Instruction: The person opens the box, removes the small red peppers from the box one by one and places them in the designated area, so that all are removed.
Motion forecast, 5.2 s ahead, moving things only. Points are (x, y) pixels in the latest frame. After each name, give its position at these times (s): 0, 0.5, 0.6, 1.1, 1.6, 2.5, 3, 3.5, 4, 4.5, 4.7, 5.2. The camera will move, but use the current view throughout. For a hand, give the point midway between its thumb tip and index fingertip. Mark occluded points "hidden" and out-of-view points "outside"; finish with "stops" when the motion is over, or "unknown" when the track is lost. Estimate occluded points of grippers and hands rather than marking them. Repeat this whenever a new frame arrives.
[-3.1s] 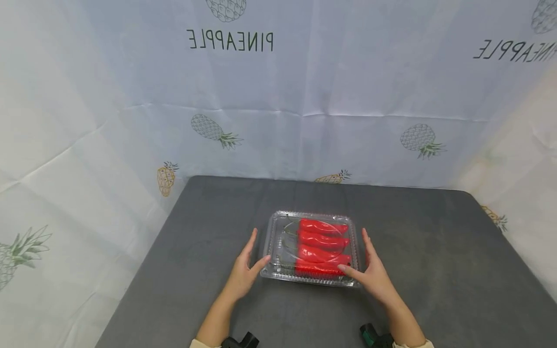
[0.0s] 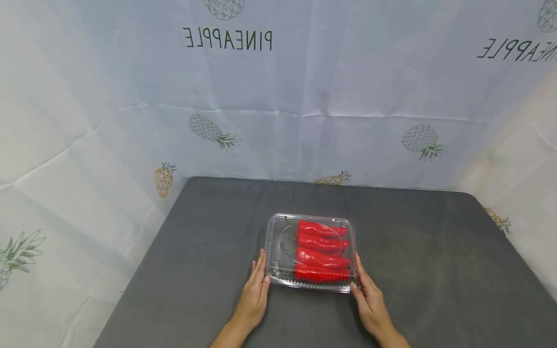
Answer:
small red pepper: (322, 229) (322, 229) (322, 229) (322, 229) (322, 229) (322, 229) (322, 229) (322, 227) (321, 227) (320, 225) (321, 221) (328, 216)
right hand: (355, 274) (357, 273) (358, 271) (358, 272) (357, 270) (335, 218) (323, 226) (319, 229) (317, 229) (317, 228) (319, 224) (326, 217)

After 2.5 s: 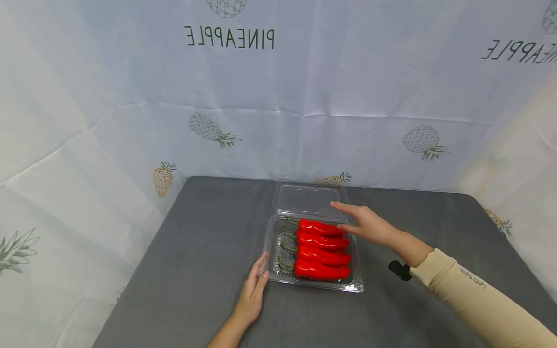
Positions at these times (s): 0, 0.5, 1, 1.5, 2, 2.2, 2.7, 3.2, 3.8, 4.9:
small red pepper: (323, 228) (323, 228) (322, 228) (322, 228) (321, 226) (322, 222) (329, 217) (344, 204) (361, 196) (360, 204)
right hand: (336, 219) (324, 227) (320, 230) (318, 230) (318, 228) (319, 224) (327, 217) (336, 200) (361, 183) (366, 195)

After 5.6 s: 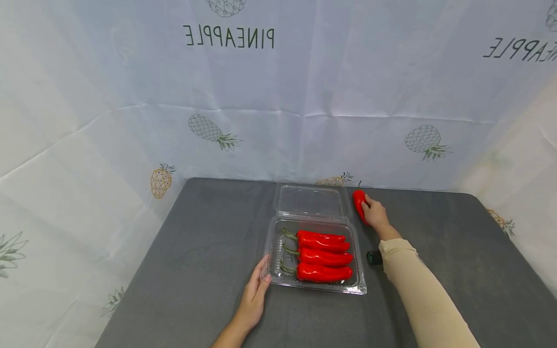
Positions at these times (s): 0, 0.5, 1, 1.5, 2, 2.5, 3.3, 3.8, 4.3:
right hand: (368, 199) (370, 196) (360, 198) (338, 209) (323, 229) (319, 244) (320, 246) (324, 240) (332, 234)

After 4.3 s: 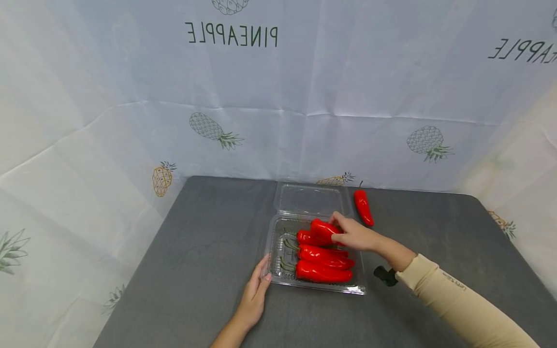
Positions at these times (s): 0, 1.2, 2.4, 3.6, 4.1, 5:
small red pepper: (332, 233) (362, 210) (387, 199) (382, 208) stops
right hand: (333, 235) (361, 200) (393, 191) (389, 200) (392, 200) (390, 191)

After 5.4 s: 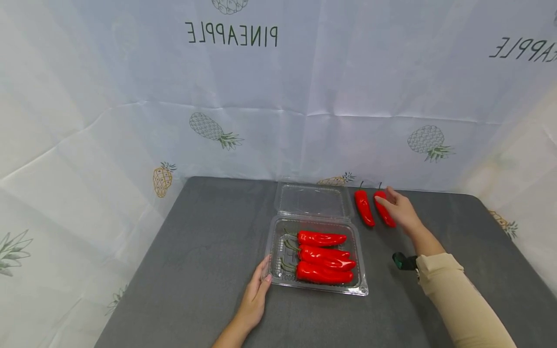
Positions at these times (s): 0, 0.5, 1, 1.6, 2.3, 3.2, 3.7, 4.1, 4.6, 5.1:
small red pepper: (326, 257) (326, 257) (326, 257) (326, 257) (325, 257) (324, 257) (322, 246) (325, 245) (338, 239) (355, 232)
right hand: (385, 192) (361, 204) (333, 232) (318, 254) (317, 260) (315, 258) (313, 245) (319, 241) (335, 233) (354, 226)

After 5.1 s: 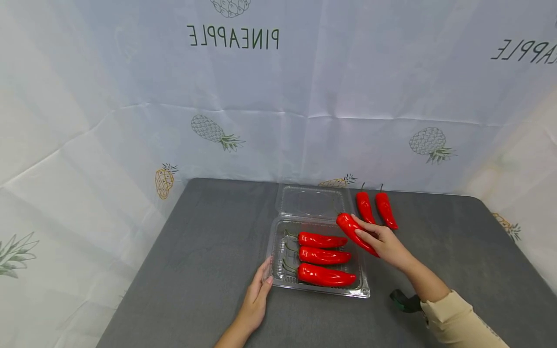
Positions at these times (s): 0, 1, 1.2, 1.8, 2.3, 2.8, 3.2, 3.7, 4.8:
small red pepper: (357, 234) (385, 224) (389, 221) (401, 211) (406, 208) (409, 207) (412, 205) (408, 208) (407, 213)
right hand: (356, 227) (390, 215) (397, 212) (407, 203) (415, 199) (418, 198) (420, 195) (415, 199) (414, 202)

